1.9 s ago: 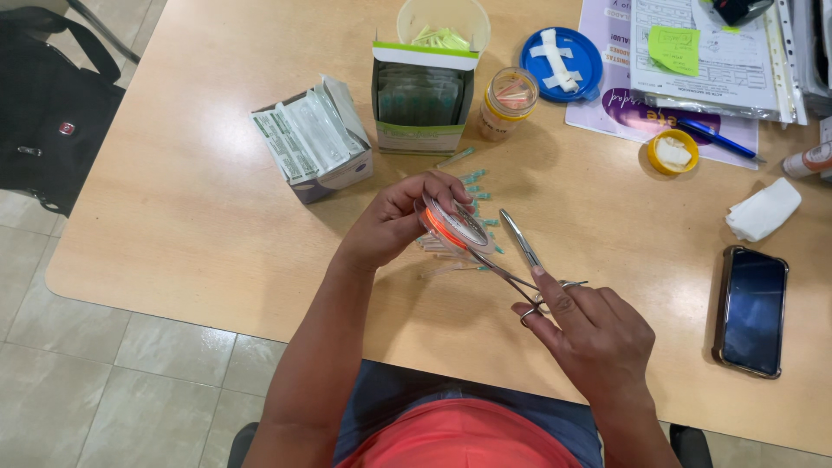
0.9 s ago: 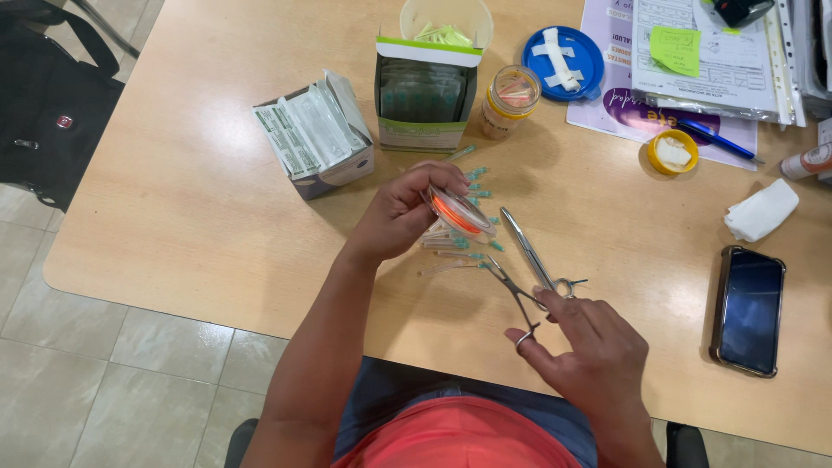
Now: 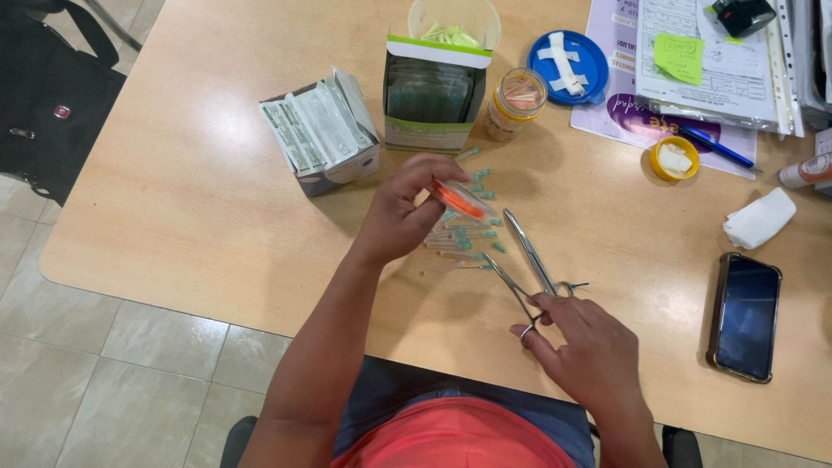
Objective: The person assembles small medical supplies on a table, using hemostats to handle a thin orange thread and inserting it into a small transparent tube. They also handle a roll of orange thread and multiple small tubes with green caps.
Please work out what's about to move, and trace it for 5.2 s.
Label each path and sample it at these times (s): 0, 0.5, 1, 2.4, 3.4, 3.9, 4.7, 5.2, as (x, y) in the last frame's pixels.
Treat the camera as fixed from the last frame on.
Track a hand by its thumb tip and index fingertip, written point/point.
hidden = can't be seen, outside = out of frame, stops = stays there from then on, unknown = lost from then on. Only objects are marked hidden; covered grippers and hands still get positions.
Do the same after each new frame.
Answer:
clear spool of thread with orange core: (462, 200) (451, 180) (463, 209) (552, 239) (564, 289) (555, 294) stops
steel hemostat: (517, 290) (486, 309) (477, 311) stops
left hand: (437, 198)/(466, 180) (436, 176)/(444, 161) (458, 195)/(469, 179) (336, 186)/(339, 186) (552, 273)/(557, 202) (487, 190)/(491, 196) (548, 260)/(553, 207) (486, 179)/(488, 183)
right hand: (523, 328)/(535, 302) (520, 338)/(514, 309) (485, 273)/(520, 214) (533, 248)/(544, 211) (543, 251)/(537, 254) (535, 265)/(522, 248) (534, 253)/(524, 263) (535, 263)/(518, 251)

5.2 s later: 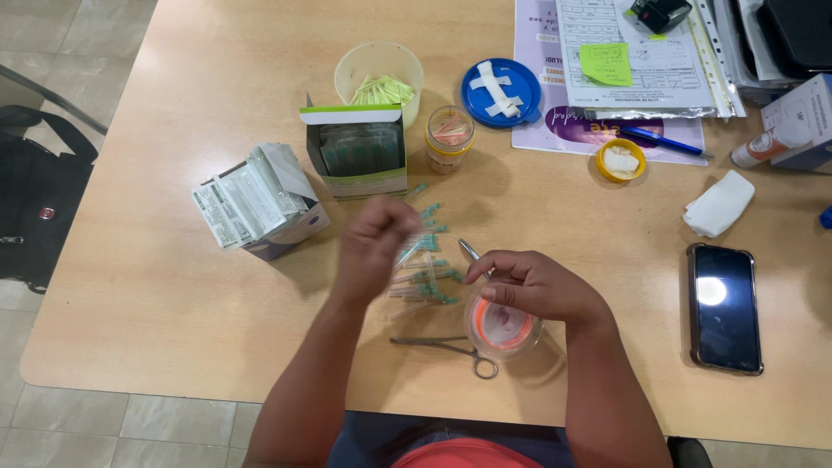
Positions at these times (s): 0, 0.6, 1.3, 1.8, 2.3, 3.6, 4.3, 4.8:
clear spool of thread with orange core: (504, 321) (519, 322) (516, 311) (520, 221) (494, 217) (487, 217) stops
steel scissors: (471, 252) (471, 252) (471, 252) (471, 252) (471, 252) (447, 273) (482, 279) (497, 283)
left hand: (416, 222)/(418, 225) (396, 226)/(344, 179) (466, 259)/(471, 256) (421, 217)/(427, 220) (424, 219)/(424, 221) (420, 217)/(421, 215) (415, 204)/(423, 209) (426, 214)/(431, 217)
right hand: (483, 291)/(468, 282) (484, 277)/(472, 286) (491, 268)/(489, 273) (524, 211)/(540, 190) (507, 198)/(522, 195) (483, 273)/(473, 296) (508, 323)/(526, 312) (429, 219)/(434, 211)

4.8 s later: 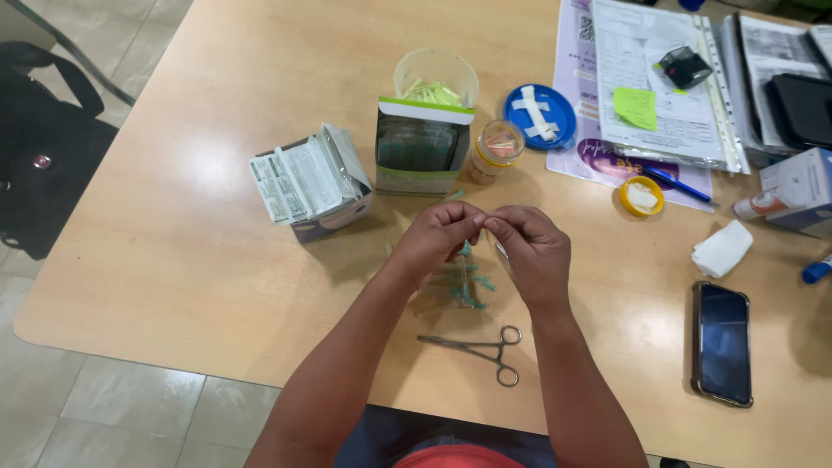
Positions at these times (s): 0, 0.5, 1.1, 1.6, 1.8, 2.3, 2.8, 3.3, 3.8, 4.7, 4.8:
needle with green hub: hidden hidden hidden (485, 219) (479, 214) (491, 229) (480, 224) (484, 229) (463, 211) (468, 217) (469, 217)
left hand: (483, 216)/(486, 220) (472, 216)/(465, 200) (490, 299)/(488, 292) (483, 221)/(481, 199) (477, 219)/(480, 202) (497, 236)/(496, 209) (487, 226)/(486, 224) (492, 230)/(488, 229) (471, 208)/(471, 206) (474, 213)/(477, 208) (475, 214)/(477, 208)
right hand: (487, 221)/(492, 215) (630, 206)/(625, 201) (583, 206)/(584, 202) (585, 207)/(588, 205) (609, 204)/(613, 201) (509, 225)/(508, 221) (506, 231)/(504, 230) (503, 235)/(507, 230) (514, 240)/(519, 243) (505, 248)/(513, 249) (505, 248)/(513, 249)

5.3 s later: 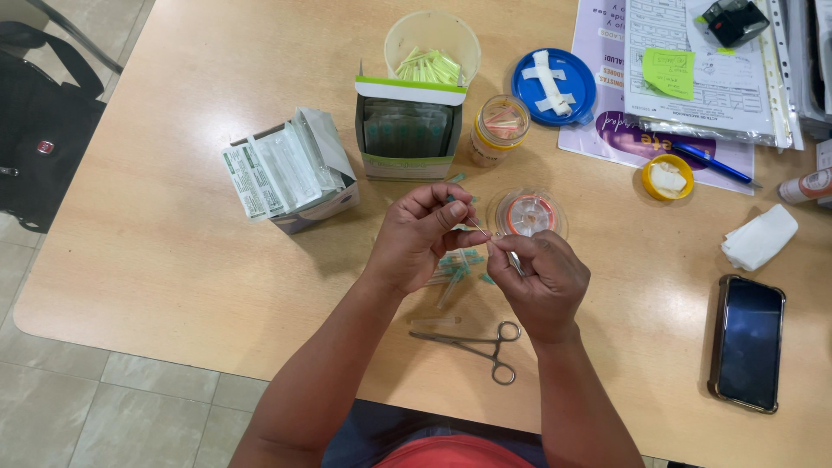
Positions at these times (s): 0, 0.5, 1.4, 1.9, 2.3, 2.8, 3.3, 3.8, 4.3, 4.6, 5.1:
left hand: (465, 204)/(468, 197) (465, 203)/(467, 198) (467, 206)/(469, 199) (464, 206)/(466, 198) (466, 207)/(468, 200) (466, 207)/(468, 201) (464, 206)/(466, 199) (463, 204)/(465, 195) (464, 205)/(466, 196) (470, 209)/(471, 201) (452, 197)/(454, 186)
right hand: (492, 240)/(500, 242) (494, 241)/(501, 243) (499, 243)/(503, 246) (491, 240)/(501, 241) (494, 242)/(503, 247) (493, 244)/(503, 248) (492, 241)/(501, 236) (505, 250)/(522, 239) (498, 245)/(506, 238) (492, 248)/(517, 240) (497, 249)/(532, 216)

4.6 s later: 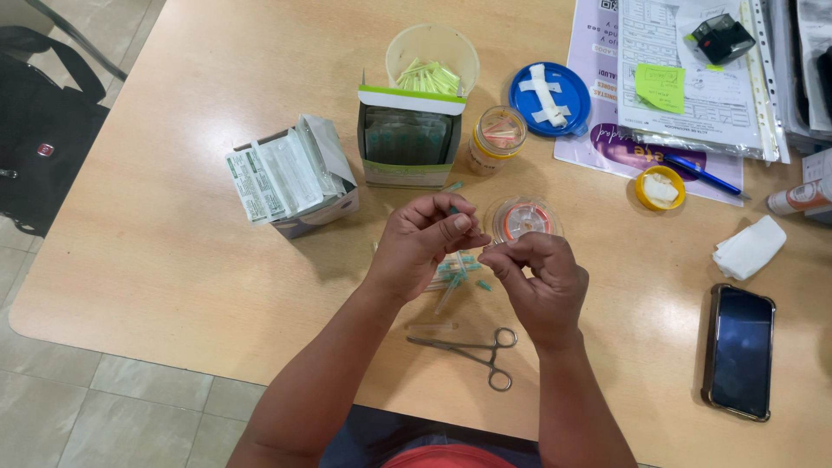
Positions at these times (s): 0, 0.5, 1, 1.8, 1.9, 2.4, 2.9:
needle with green hub: (463, 220) (450, 209) (472, 226) (465, 219) stops
left hand: (469, 216)/(471, 209) (451, 204)/(454, 193) (472, 220)/(473, 208) (466, 215)/(456, 172) (465, 214)/(455, 170) (462, 211)/(453, 172) (476, 223)/(465, 180)
right hand: (491, 255)/(515, 246) (495, 256)/(529, 224) (481, 260)/(517, 228) (483, 259)/(506, 234) (482, 260)/(504, 235) (481, 258)/(503, 232) (478, 255)/(503, 226)

